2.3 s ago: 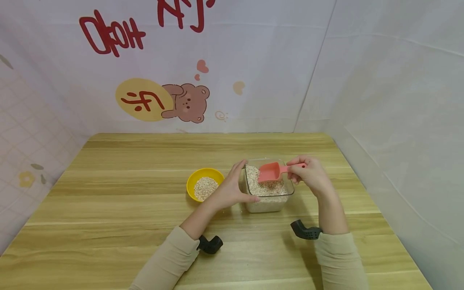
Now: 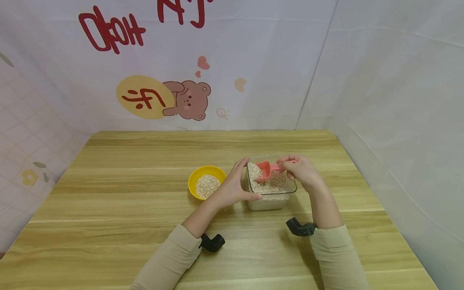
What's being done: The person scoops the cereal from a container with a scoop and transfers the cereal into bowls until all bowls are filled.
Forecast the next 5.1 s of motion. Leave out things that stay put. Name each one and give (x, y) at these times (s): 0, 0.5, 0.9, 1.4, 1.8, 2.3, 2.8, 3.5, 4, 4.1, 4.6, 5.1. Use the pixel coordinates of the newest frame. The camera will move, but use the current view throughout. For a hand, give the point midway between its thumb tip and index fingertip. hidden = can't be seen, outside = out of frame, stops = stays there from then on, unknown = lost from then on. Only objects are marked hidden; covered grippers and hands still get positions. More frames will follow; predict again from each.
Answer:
pink plastic scoop: (270, 170) (272, 169) (273, 168) (275, 167) (274, 165) (272, 162) (266, 162) (254, 163) (245, 162) (244, 162) (238, 163) (231, 166)
left hand: (257, 175) (257, 175) (257, 175) (255, 176) (250, 173) (239, 169) (224, 171) (208, 176) (204, 178) (203, 180) (202, 182) unknown
right hand: (279, 166) (284, 164) (287, 165) (289, 163) (290, 161) (288, 159) (282, 159) (269, 160) (260, 159) (258, 159) (252, 159) (245, 162)

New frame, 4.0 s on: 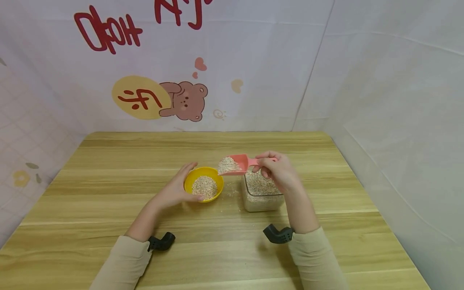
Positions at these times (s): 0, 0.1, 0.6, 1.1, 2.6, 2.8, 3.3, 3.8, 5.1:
pink plastic scoop: (242, 164) (241, 163) (235, 165) (228, 167) (224, 173) (226, 173) (227, 173) (229, 171) (243, 163)
right hand: (257, 160) (255, 160) (249, 161) (242, 163) (230, 168) (231, 169) (234, 167) (240, 165) (260, 158)

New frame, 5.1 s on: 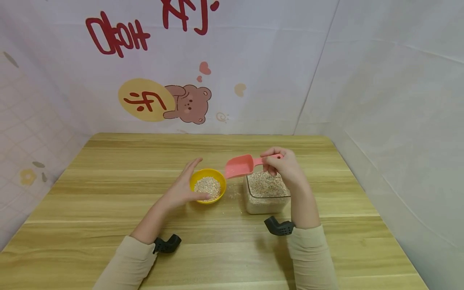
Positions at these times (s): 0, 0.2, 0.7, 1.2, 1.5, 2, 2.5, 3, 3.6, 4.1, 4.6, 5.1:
pink plastic scoop: (246, 164) (251, 164) (260, 163) (270, 165) (273, 168) (277, 172) (280, 178) (277, 181) (271, 183) (267, 182) (267, 178) (268, 176)
left hand: (207, 177) (212, 178) (224, 179) (236, 179) (242, 177) unknown
right hand: (263, 159) (267, 159) (277, 159) (288, 161) (290, 164) (294, 168) (295, 172) (291, 176) (280, 178) (274, 177) (275, 172) (280, 168)

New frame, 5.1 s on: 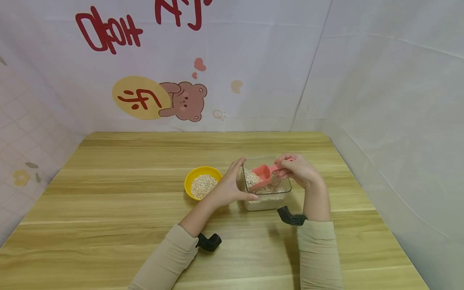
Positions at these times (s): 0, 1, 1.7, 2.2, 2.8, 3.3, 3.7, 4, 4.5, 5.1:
pink plastic scoop: (265, 173) (269, 169) (272, 165) (270, 161) (265, 157) (256, 157) (249, 159) (242, 162) (233, 165) (226, 169)
left hand: (253, 176) (251, 175) (249, 174) (241, 172) (227, 169) (213, 174) (206, 178) (203, 179) (198, 181) (198, 184)
right hand: (277, 165) (282, 162) (287, 159) (286, 157) (280, 153) (272, 153) (264, 155) (257, 156) (247, 159) (238, 163)

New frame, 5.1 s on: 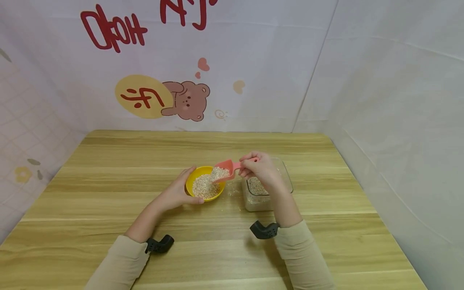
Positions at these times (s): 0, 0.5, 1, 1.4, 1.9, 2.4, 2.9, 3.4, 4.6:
pink plastic scoop: (228, 169) (226, 172) (228, 173) (228, 173) (229, 171) (232, 168) (243, 164) (254, 161) (278, 164)
right hand: (241, 163) (235, 166) (235, 168) (236, 167) (240, 166) (247, 162) (260, 158) (271, 157) (294, 159)

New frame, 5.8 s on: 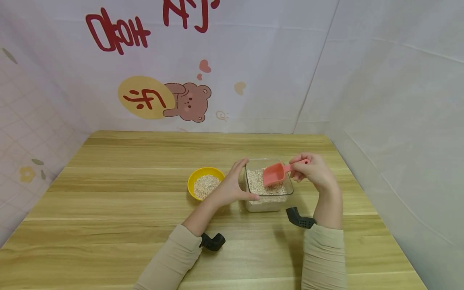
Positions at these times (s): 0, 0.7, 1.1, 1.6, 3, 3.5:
pink plastic scoop: (279, 172) (270, 173) (265, 173) (265, 174) (266, 171) (268, 170)
right hand: (292, 167) (279, 167) (270, 166) (271, 167) (278, 166) (282, 164)

